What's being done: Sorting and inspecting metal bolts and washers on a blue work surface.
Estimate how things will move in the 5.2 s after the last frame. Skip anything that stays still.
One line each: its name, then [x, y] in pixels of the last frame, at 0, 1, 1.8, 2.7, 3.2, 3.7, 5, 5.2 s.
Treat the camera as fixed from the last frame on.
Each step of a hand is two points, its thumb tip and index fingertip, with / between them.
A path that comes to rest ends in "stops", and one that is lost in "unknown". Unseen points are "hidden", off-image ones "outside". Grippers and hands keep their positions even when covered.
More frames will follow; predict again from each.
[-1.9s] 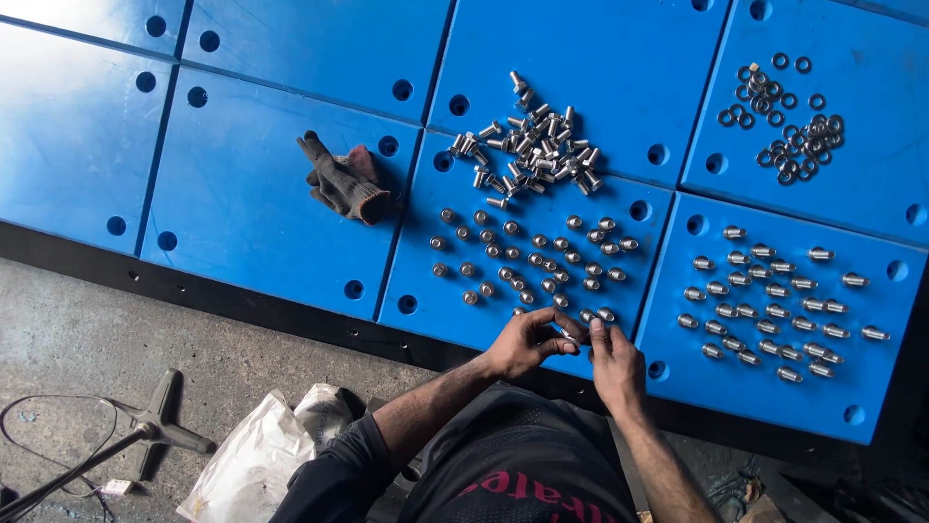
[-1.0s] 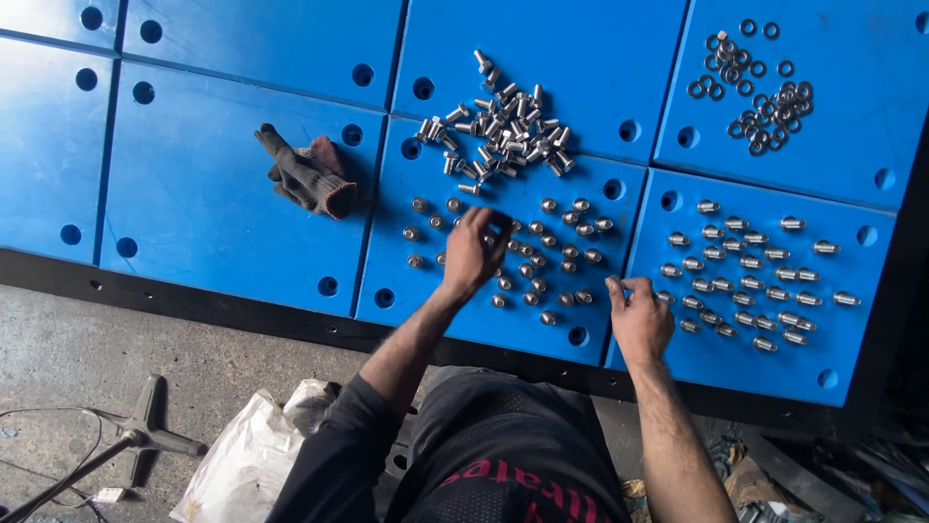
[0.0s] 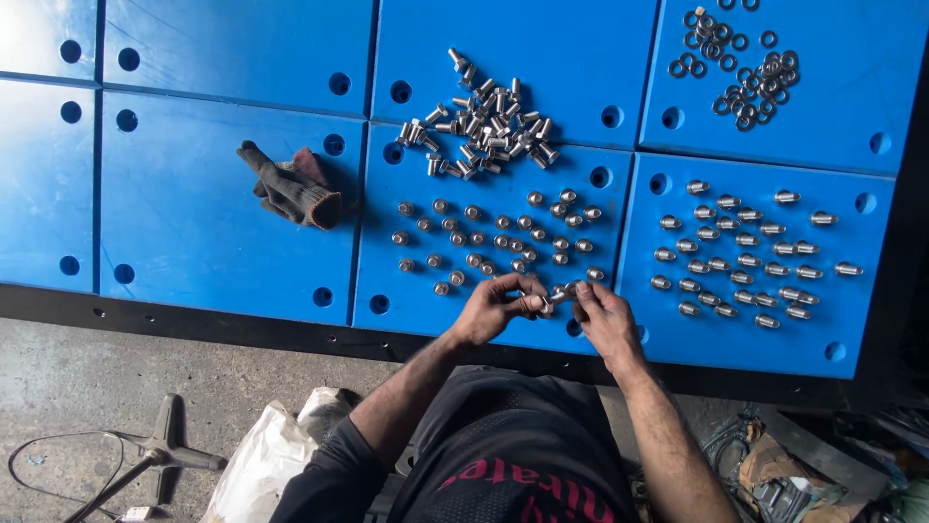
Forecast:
silver bolt: [556, 295] [612, 255] [609, 242] stops
silver bolt: hidden hidden hidden [544, 284] [548, 287] [589, 280] [603, 260] [603, 260]
left hand: [541, 301]/[543, 300] [514, 235]/[505, 226] [425, 180]/[429, 168] [531, 270]/[530, 279] [536, 278]/[538, 283] [530, 273]/[530, 275] [516, 275]/[510, 264] [539, 302]/[535, 283]
right hand: [581, 284]/[566, 294] [607, 258]/[623, 252] [607, 270]/[594, 270] [562, 288]/[559, 287] [549, 295]/[554, 277] [583, 290]/[597, 284] [552, 285]/[548, 306] [545, 290]/[541, 317]

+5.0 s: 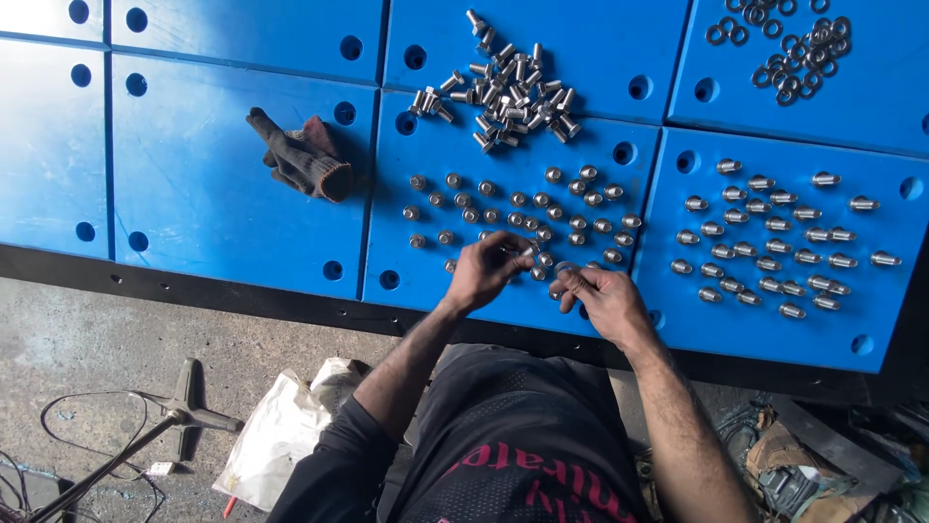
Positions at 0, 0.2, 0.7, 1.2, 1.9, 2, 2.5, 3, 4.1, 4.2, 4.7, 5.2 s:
silver bolt: [541, 257] [545, 269] [558, 281] [593, 257] [602, 260] [603, 260] stops
silver bolt: hidden hidden hidden hidden [474, 159] [502, 200] [536, 239] [570, 279] [457, 323] [457, 322] [458, 327] [487, 332]
left hand: [528, 258]/[523, 246] [552, 286]/[549, 266] [558, 297]/[565, 269] [471, 169]/[463, 164] [480, 176]/[478, 145] [505, 215]/[500, 187] [566, 302]/[550, 281] [568, 290]/[563, 271] [463, 329]/[454, 310] [462, 328]/[457, 312] [464, 331]/[462, 316] [490, 334]/[489, 311]
right hand: [566, 269]/[561, 290] [558, 274]/[554, 301] [562, 292]/[570, 278] [584, 260]/[595, 251] [627, 272]/[609, 261] [619, 266]/[602, 265] [559, 276]/[555, 265] [594, 290]/[585, 273] [489, 322]/[488, 306] [496, 320]/[493, 304] [509, 334]/[499, 322] [498, 328]/[499, 313]

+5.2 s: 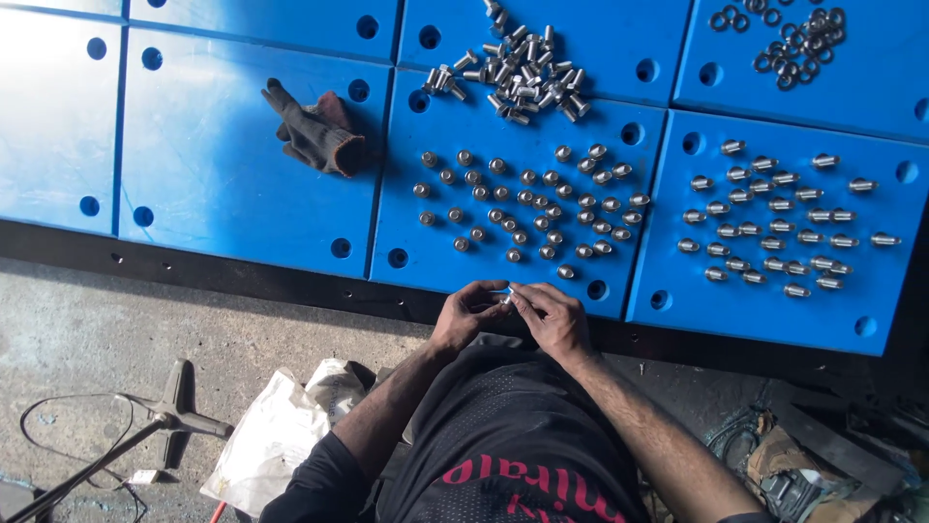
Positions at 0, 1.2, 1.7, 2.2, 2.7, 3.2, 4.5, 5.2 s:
silver bolt: [507, 296] [490, 273] stops
handful of metal washers: [809, 42] [809, 42] [809, 42] [765, 41] [782, 48] [800, 56] [754, 92] hidden
silver bolt: hidden hidden hidden hidden hidden hidden [593, 177] [586, 245]
left hand: [504, 307]/[503, 287] [482, 291]/[480, 274] [484, 288]/[479, 273] [503, 127]/[484, 108] [516, 149]/[517, 132] [519, 142]/[511, 133] [586, 172]/[587, 168] [570, 242]/[578, 237]
right hand: [514, 298]/[514, 285] [700, 188]/[707, 181] [701, 78]/[749, 41] [735, 75]/[738, 83] [758, 53]/[749, 82] [771, 64]/[765, 82] [684, 133]/[667, 145] [607, 230]/[597, 261]

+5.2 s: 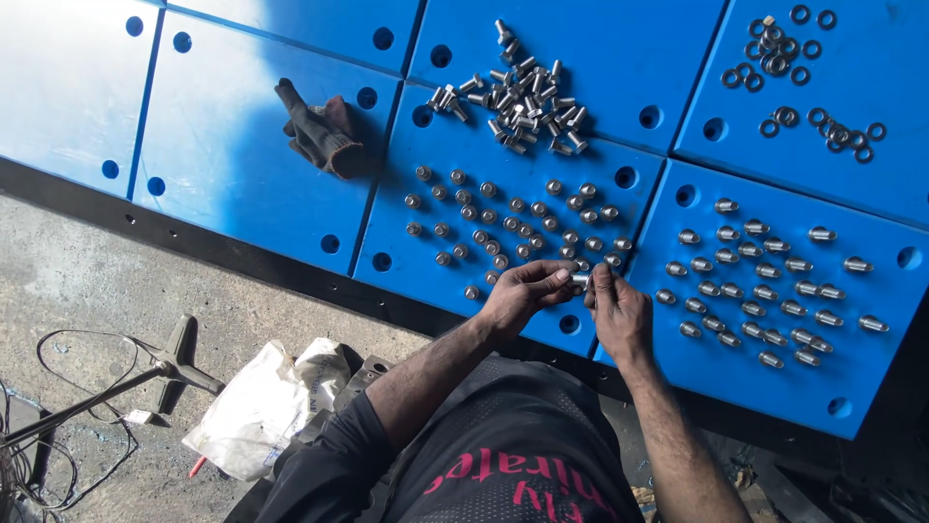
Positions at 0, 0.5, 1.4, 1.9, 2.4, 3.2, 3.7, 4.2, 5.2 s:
silver bolt: [576, 279] [541, 311] [506, 298] [505, 304] [463, 286] [406, 260] stops
silver bolt: hidden hidden hidden hidden hidden hidden [490, 281] [445, 263] hidden
left hand: [559, 274]/[571, 269] [524, 305]/[539, 301] [488, 299]/[511, 279] [500, 315]/[520, 292] [426, 266]/[426, 254] [433, 116]/[427, 103] [491, 296]/[500, 271] [462, 277]/[469, 252] [453, 94]/[461, 78]
right hand: [599, 268]/[586, 297] [560, 295]/[561, 342] [530, 295]/[529, 327] [515, 306]/[530, 324] [546, 295]/[530, 300] [531, 276]/[521, 301] [516, 277]/[510, 306] [555, 295]/[544, 319] [544, 291]/[531, 307]

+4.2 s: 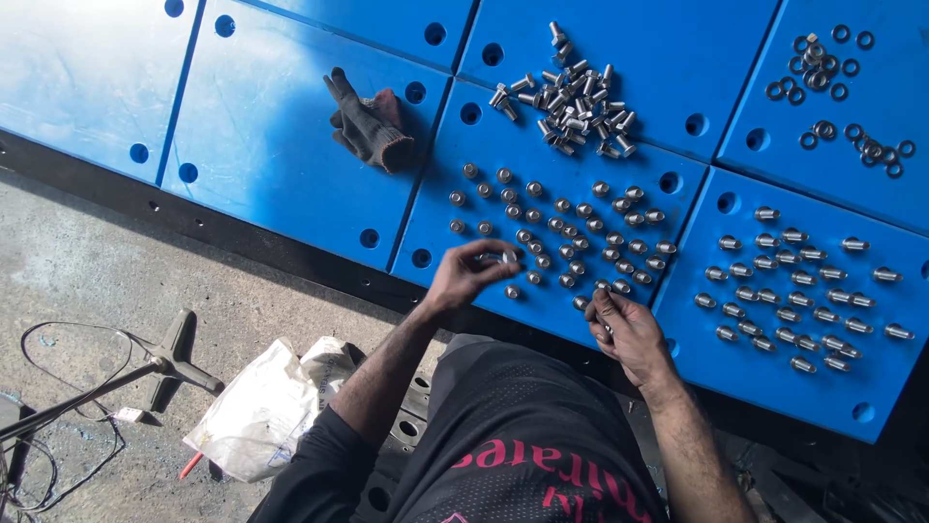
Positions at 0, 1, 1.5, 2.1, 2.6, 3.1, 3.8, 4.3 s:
handful of metal washers: [604, 327] [593, 318] hidden hidden [601, 307] [600, 310] [595, 301] hidden
silver bolt: [499, 259] hidden hidden [436, 216] [436, 216] hidden hidden hidden
silver bolt: hidden hidden hidden [566, 274] [571, 283] [480, 224] hidden hidden
silver bolt: hidden hidden hidden [506, 112] [506, 112] [506, 112] [506, 112] [508, 141]
left hand: [511, 274]/[518, 249] [493, 96]/[501, 81] [506, 119]/[501, 117] [547, 264]/[558, 265] [558, 284]/[563, 274] [491, 219]/[487, 208] [480, 199]/[472, 186] [507, 157]/[511, 147]
right hand: [600, 295]/[587, 319] [588, 291]/[573, 307] [580, 282]/[567, 296] [579, 281]/[576, 294] [574, 296]/[583, 282] [600, 283]/[588, 292] [593, 283]/[574, 275] [596, 271]/[587, 279]

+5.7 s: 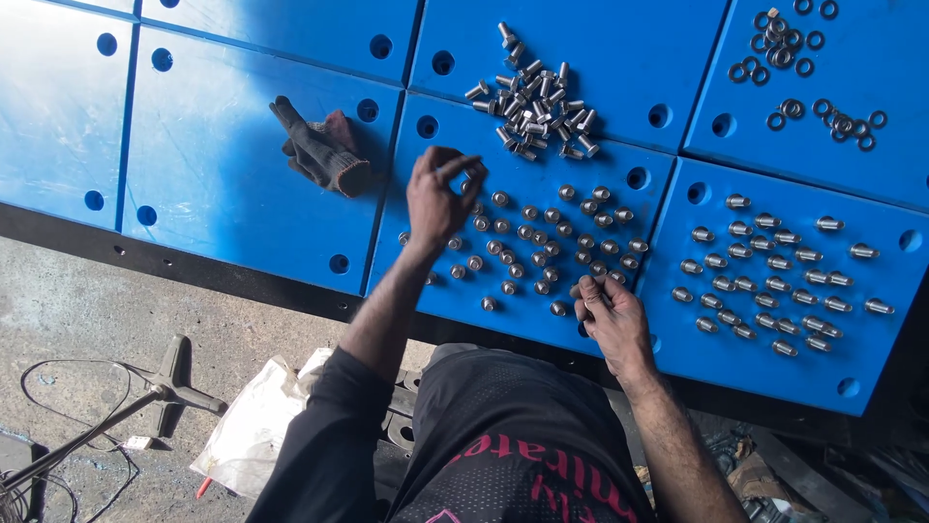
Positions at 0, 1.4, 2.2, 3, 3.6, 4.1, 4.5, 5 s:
silver bolt: hidden hidden [568, 284] [589, 287] [540, 235] hidden hidden hidden
silver bolt: hidden hidden [517, 147] [517, 147] [517, 147] [517, 147] [536, 198] [563, 271]
left hand: [484, 174]/[479, 157] [510, 132]/[505, 110] [560, 290]/[564, 265] [585, 304]/[595, 279] [547, 245]/[542, 232] [496, 189]/[490, 183] [500, 170]/[485, 159] [562, 283]/[565, 265]
right hand: [584, 283]/[575, 295] [562, 275]/[556, 291] [579, 266]/[591, 296] [606, 267]/[586, 302] [623, 274]/[602, 305] [612, 300]/[598, 323] [614, 299]/[589, 307] [597, 290]/[579, 311]

